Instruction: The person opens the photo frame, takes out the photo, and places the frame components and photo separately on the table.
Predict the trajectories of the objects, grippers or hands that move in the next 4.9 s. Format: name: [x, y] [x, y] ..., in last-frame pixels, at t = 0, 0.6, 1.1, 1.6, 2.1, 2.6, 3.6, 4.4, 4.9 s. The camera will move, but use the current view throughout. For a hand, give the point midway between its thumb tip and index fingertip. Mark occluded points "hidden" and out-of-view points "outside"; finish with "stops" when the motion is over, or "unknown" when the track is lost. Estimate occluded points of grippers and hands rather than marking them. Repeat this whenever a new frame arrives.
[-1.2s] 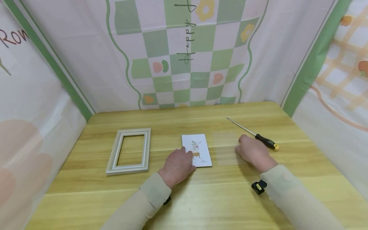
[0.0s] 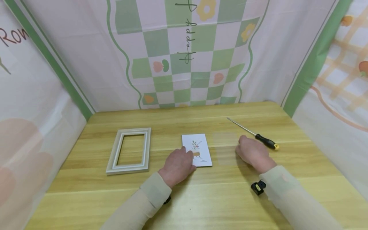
white photo with deer drawing: [197, 150] [197, 150] [197, 150] [198, 150] [198, 149] [195, 146] [183, 146] [170, 147] [167, 148]
left hand: [199, 164] [199, 164] [200, 164] [200, 164] [200, 163] [196, 157] [181, 148] [170, 147] [165, 153]
right hand: [248, 147] [235, 143] [217, 147] [215, 148] [215, 149] [215, 150] [204, 150] [200, 150] [201, 150]

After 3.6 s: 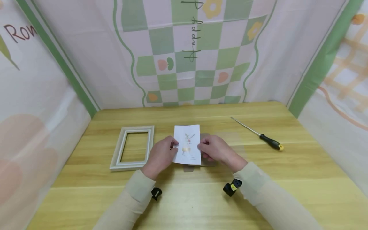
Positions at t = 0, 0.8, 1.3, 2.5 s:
white photo with deer drawing: [187, 144] [173, 146] [170, 146] hidden
left hand: [185, 146] [173, 146] [168, 152] unknown

